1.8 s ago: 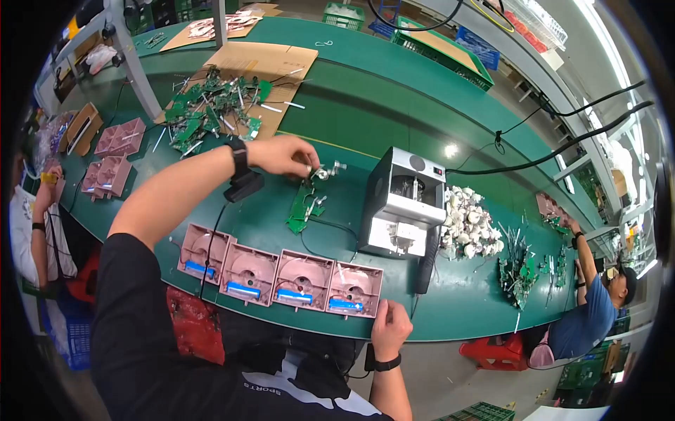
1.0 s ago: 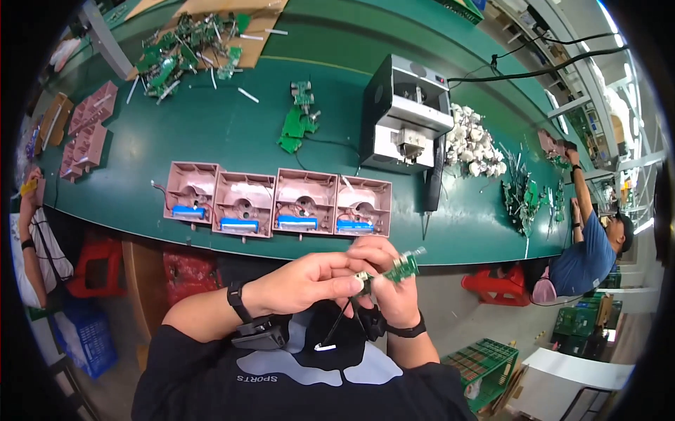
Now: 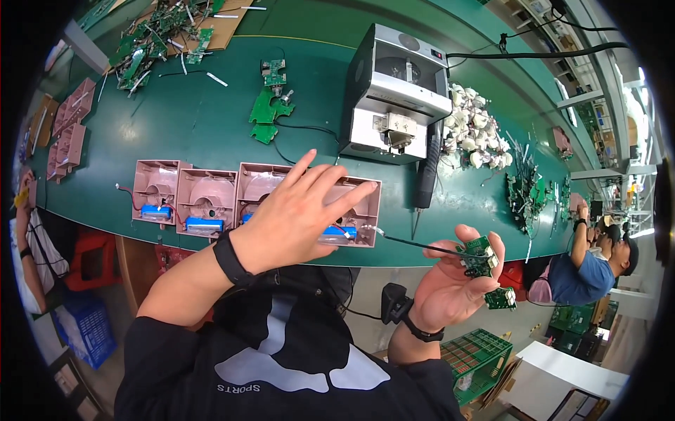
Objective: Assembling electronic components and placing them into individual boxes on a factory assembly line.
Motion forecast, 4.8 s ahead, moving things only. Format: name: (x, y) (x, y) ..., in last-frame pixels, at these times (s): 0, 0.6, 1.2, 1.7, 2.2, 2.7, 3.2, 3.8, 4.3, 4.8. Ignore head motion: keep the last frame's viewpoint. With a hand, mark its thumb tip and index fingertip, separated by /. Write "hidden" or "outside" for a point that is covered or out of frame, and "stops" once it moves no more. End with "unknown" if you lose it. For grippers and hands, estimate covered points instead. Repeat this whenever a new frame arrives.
pink plastic housing with blue battery: (351, 212) (360, 215) (359, 208) (358, 208) (345, 220) (345, 208) (347, 199) (341, 199) stops
green circuit board with wires: (486, 269) (453, 250) (364, 304) (340, 276) (327, 275) (330, 254) (323, 252) stops
green circuit board with wires: (282, 106) (282, 106) (282, 106) (282, 106) (282, 106) (282, 106) (282, 106) (280, 104) (207, 87) (241, 187)
green circuit board with wires: (264, 114) (264, 114) (264, 114) (264, 114) (264, 114) (264, 114) (264, 114) (251, 104) (241, 97) (246, 96)
green circuit board with wires: (273, 73) (273, 73) (273, 73) (273, 73) (273, 73) (273, 73) (273, 73) (273, 73) (224, 65) (194, 99)
left hand: (329, 244)/(374, 183) (339, 247)/(376, 184) (332, 247)/(352, 218) (323, 249)/(346, 225) (309, 254)/(335, 235) (318, 249)/(334, 224) (324, 236)/(338, 212) (263, 125)/(259, 106) (190, 73)/(205, 70) (214, 193)/(240, 183)
right hand: (496, 290)/(490, 225) (465, 275)/(456, 209) (341, 277)/(357, 244) (373, 257)/(376, 248) (346, 233)/(343, 215) (337, 253)/(336, 252) (344, 270)/(351, 267) (352, 260)/(362, 252) (342, 265)/(351, 256) (311, 275)/(314, 251)

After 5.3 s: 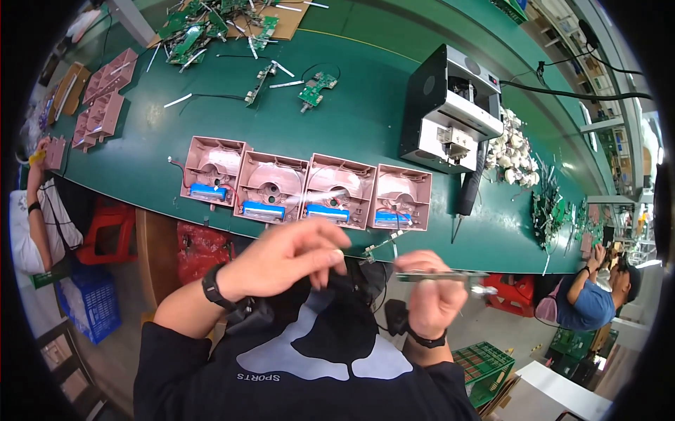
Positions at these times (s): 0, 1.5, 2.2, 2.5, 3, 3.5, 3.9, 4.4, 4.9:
pink plastic housing with blue battery: (337, 192) (346, 190) (337, 199) (324, 224) (344, 232) (314, 208) (330, 190) (340, 195) (345, 195)
green circuit board with wires: (443, 278) (376, 298) (307, 283) (297, 289) (302, 278) (274, 254) (300, 240) (316, 238) (317, 243)
left hand: (337, 271)/(344, 236) (330, 223)/(353, 173) (304, 237)/(330, 223) (293, 261)/(316, 252) (313, 275)/(330, 251) (289, 255)/(303, 229) (308, 235)/(319, 211) (308, 220)/(326, 207) (317, 222)/(334, 200)
right hand: (411, 285)/(400, 271) (368, 279)/(368, 265) (393, 248)/(397, 227) (371, 238)/(368, 203) (345, 270)/(334, 265) (326, 246)/(315, 242) (328, 241)/(317, 241) (318, 246)/(313, 248) (318, 294)/(321, 267)

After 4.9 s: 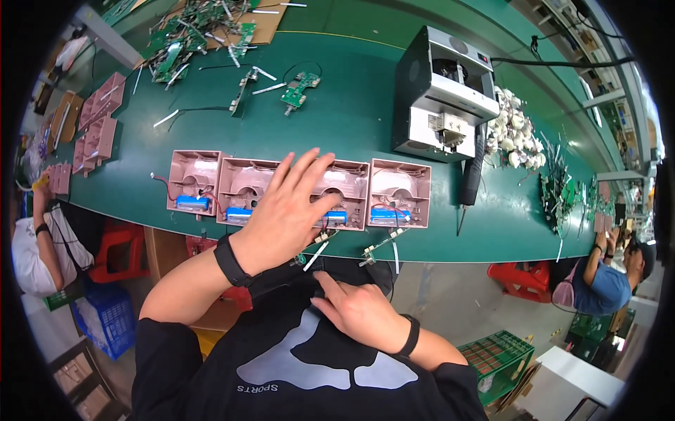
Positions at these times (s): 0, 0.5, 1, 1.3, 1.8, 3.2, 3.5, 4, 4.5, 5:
pink plastic housing with blue battery: (245, 192) (245, 192) (245, 192) (245, 192) (245, 192) (250, 218) (239, 212) (221, 217) (210, 233) (265, 190)
green circuit board with wires: (298, 89) (300, 94) (278, 100) (262, 259) (270, 298) (246, 305) (260, 304) (241, 297) (244, 317) (251, 246)
left hand: (312, 226)/(328, 202) (288, 120)/(292, 93) (245, 99)/(263, 106) (233, 264)/(252, 242) (262, 301)/(262, 254) (245, 251)/(245, 186) (240, 252)/(239, 208) (219, 259)/(220, 234) (209, 271)/(208, 248) (248, 225)/(261, 205)
right hand: (320, 299)/(321, 271) (317, 303)/(312, 274) (364, 285)/(370, 251) (335, 263)/(337, 215) (307, 285)/(302, 244) (255, 300)/(248, 272) (260, 282)/(261, 262) (255, 287)/(252, 270) (248, 276)/(247, 267) (261, 258)/(281, 263)

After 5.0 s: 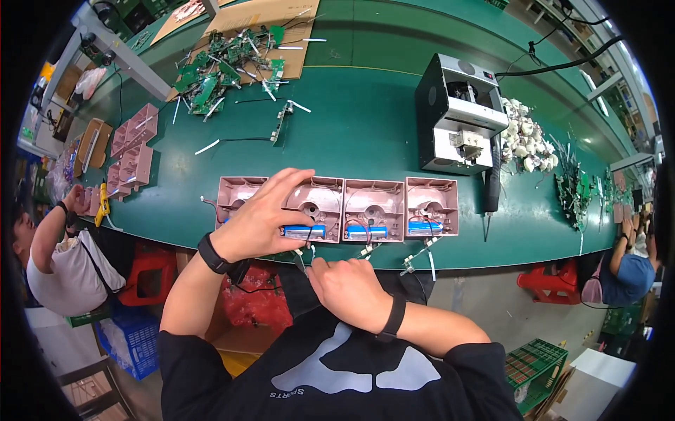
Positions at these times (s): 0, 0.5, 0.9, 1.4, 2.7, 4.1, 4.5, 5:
pink plastic housing with blue battery: (237, 197) (237, 197) (237, 197) (237, 197) (218, 214) (219, 229) (195, 266) (203, 271)
green circuit board with wires: (282, 122) (282, 122) (279, 116) (297, 256) (285, 311) (250, 299) (230, 331) (217, 331)
left hand: (295, 243)/(308, 224) (295, 235)/(311, 205) (266, 135)/(260, 125) (264, 260)/(271, 229) (216, 245)/(205, 191) (228, 273)/(229, 247) (215, 305)/(204, 290) (207, 304)/(207, 287)
right hand: (308, 273)/(327, 277) (321, 324)/(345, 319) (322, 329)/(335, 317) (328, 261)/(308, 233) (302, 314)/(284, 297) (276, 303)/(256, 287) (304, 286)/(288, 247) (268, 306)/(259, 291)

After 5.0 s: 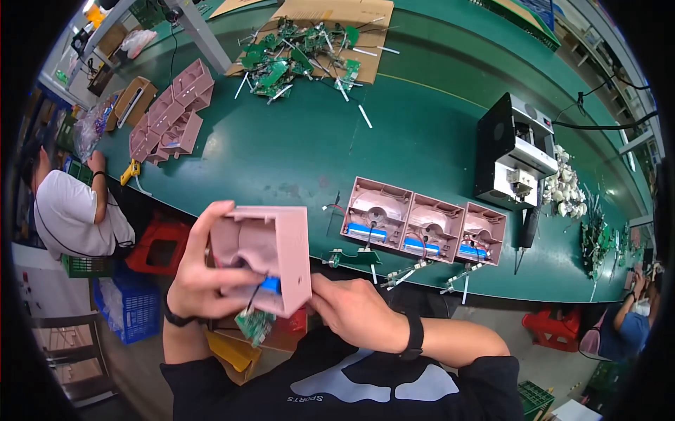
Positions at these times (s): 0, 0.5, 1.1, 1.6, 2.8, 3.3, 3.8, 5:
pink plastic housing with blue battery: (259, 259) (281, 194) (326, 197) (319, 196) stops
green circuit board with wires: (254, 323) (273, 243) (305, 242) stops
bunch of small white motors with wires: hidden hidden hidden hidden hidden (577, 219) (634, 233) (583, 232)
left hand: (246, 293)/(255, 275) (260, 228)/(277, 213) (295, 226)/(313, 210) (282, 225)/(299, 192) (373, 320)/(381, 296) (370, 319)/(373, 295) (374, 308)/(375, 284) (371, 322)/(375, 297)
right hand: (311, 304)/(305, 289) (310, 265)/(313, 261) (336, 296)/(342, 283) (534, 199)/(541, 195) (543, 234)/(552, 223) (573, 221)/(578, 220) (632, 222)/(629, 221) (576, 226)/(583, 225)

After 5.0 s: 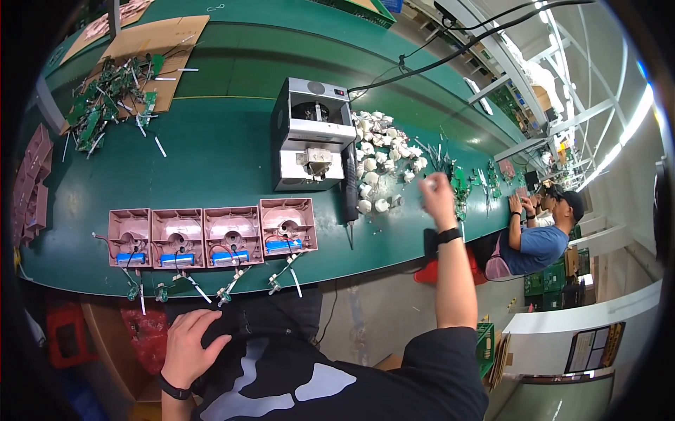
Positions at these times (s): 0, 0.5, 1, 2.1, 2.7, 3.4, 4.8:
bunch of small white motors with wires: (429, 184) (414, 185) (310, 269) (281, 323) (261, 315) (261, 339) hidden
small white motor with wires: hidden hidden hidden (443, 178) (290, 308) (304, 308) (301, 233)
left hand: (226, 342)/(217, 317) (246, 346)/(237, 320) (286, 239)/(328, 250) (291, 299)/(310, 315) (277, 304)/(299, 301) (274, 320)/(298, 328) (284, 314)/(286, 280)
right hand: (419, 181)/(428, 177) (406, 182)/(406, 181) (292, 286)/(305, 240) (438, 180)/(439, 172) (282, 316)/(286, 283) (304, 314)/(306, 289) (301, 239)/(307, 223)

